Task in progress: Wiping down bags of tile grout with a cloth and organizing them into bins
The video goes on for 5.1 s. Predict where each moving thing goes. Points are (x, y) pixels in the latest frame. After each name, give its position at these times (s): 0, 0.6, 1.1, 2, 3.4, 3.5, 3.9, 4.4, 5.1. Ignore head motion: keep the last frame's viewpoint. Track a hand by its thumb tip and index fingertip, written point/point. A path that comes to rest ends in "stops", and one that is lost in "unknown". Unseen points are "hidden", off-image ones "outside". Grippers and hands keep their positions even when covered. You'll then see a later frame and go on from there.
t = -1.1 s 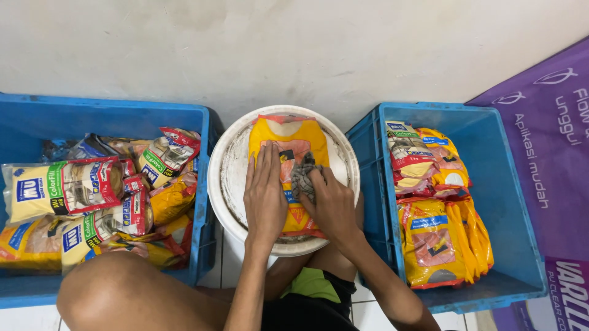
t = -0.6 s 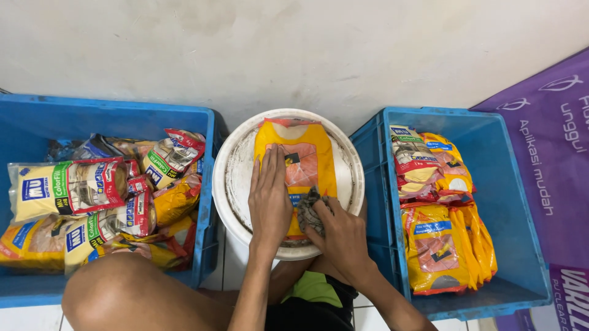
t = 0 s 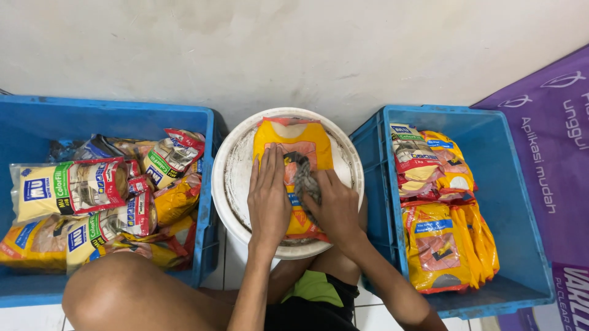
crumpled gray cloth: (305, 177) (301, 112) (305, 125) (314, 210) (292, 118) (291, 128) (292, 169) (303, 207) (298, 163)
right hand: (303, 194)/(312, 180) (299, 124)/(311, 112) (300, 134)/(315, 118) (311, 223)/(321, 210) (292, 126)/(299, 112) (290, 137)/(297, 117) (293, 181)/(297, 173) (300, 220)/(308, 209) (296, 171)/(305, 151)

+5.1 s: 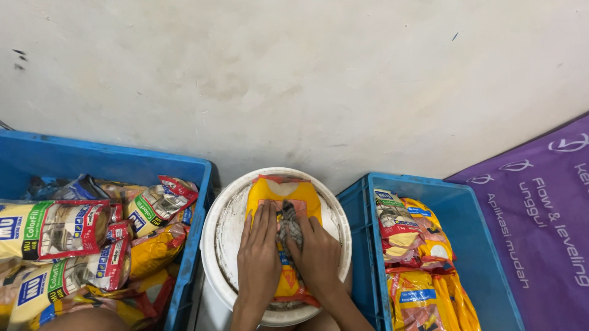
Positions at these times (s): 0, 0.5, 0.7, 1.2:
crumpled gray cloth: (290, 223) (287, 186) (289, 172) (301, 183)
right hand: (288, 231)/(298, 212) (285, 192)/(297, 182) (285, 180)/(297, 175) (296, 186)/(308, 183)

